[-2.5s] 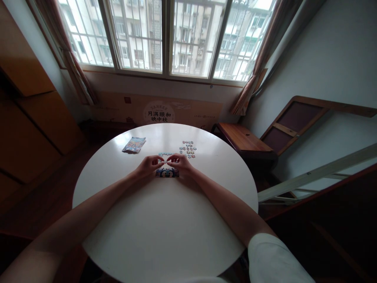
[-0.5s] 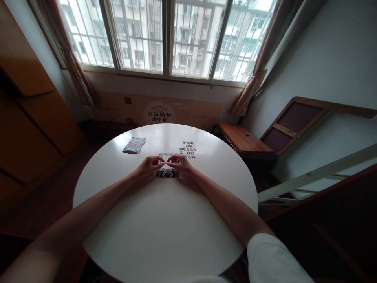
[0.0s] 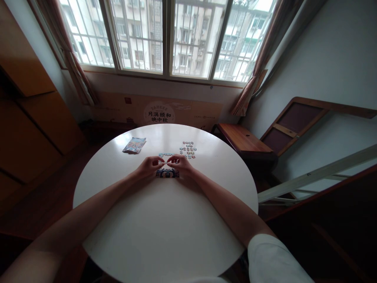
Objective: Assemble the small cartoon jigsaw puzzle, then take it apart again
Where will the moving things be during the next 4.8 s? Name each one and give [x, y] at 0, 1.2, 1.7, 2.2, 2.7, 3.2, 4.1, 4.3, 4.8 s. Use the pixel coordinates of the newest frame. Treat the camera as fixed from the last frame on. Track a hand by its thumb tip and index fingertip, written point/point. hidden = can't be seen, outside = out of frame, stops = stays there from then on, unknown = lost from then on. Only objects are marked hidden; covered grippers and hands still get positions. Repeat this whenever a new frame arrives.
left hand: [165, 164]/[164, 164] [161, 170]/[166, 168] [161, 170]/[166, 169] [159, 169]/[161, 170] [158, 166]/[160, 167] [161, 166]/[153, 171] stops
right hand: [167, 164]/[167, 163] [169, 169]/[169, 168] [169, 168]/[170, 168] [172, 166]/[169, 166] [177, 160]/[173, 164] [179, 166]/[176, 170] stops

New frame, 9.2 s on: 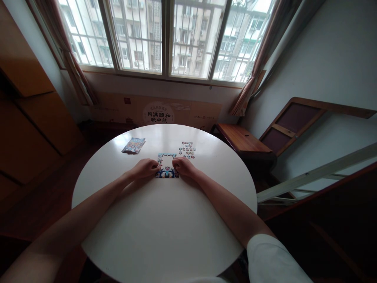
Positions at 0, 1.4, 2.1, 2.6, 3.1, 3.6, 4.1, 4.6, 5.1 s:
right hand: [178, 166]/[175, 170] [177, 164]/[173, 165] [177, 164]/[173, 166] [176, 164]/[172, 167] [176, 165]/[173, 167] [188, 146]/[187, 145] [186, 150]/[186, 148] stops

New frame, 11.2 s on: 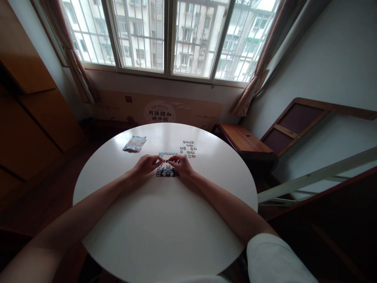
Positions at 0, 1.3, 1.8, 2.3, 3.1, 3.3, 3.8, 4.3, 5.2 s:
left hand: [163, 163]/[162, 163] [163, 164]/[162, 163] [163, 164]/[162, 164] [164, 168]/[165, 167] [163, 170]/[166, 169] [163, 170]/[166, 169] [164, 168]/[166, 164] [162, 161]/[162, 161] [160, 166]/[162, 168]
right hand: [169, 162]/[168, 162] [169, 164]/[167, 164] [170, 163]/[169, 163] [175, 166]/[174, 166] [176, 167]/[174, 167] [176, 167]/[175, 167] [175, 165]/[174, 165] [171, 164]/[170, 165] [168, 167]/[167, 167]

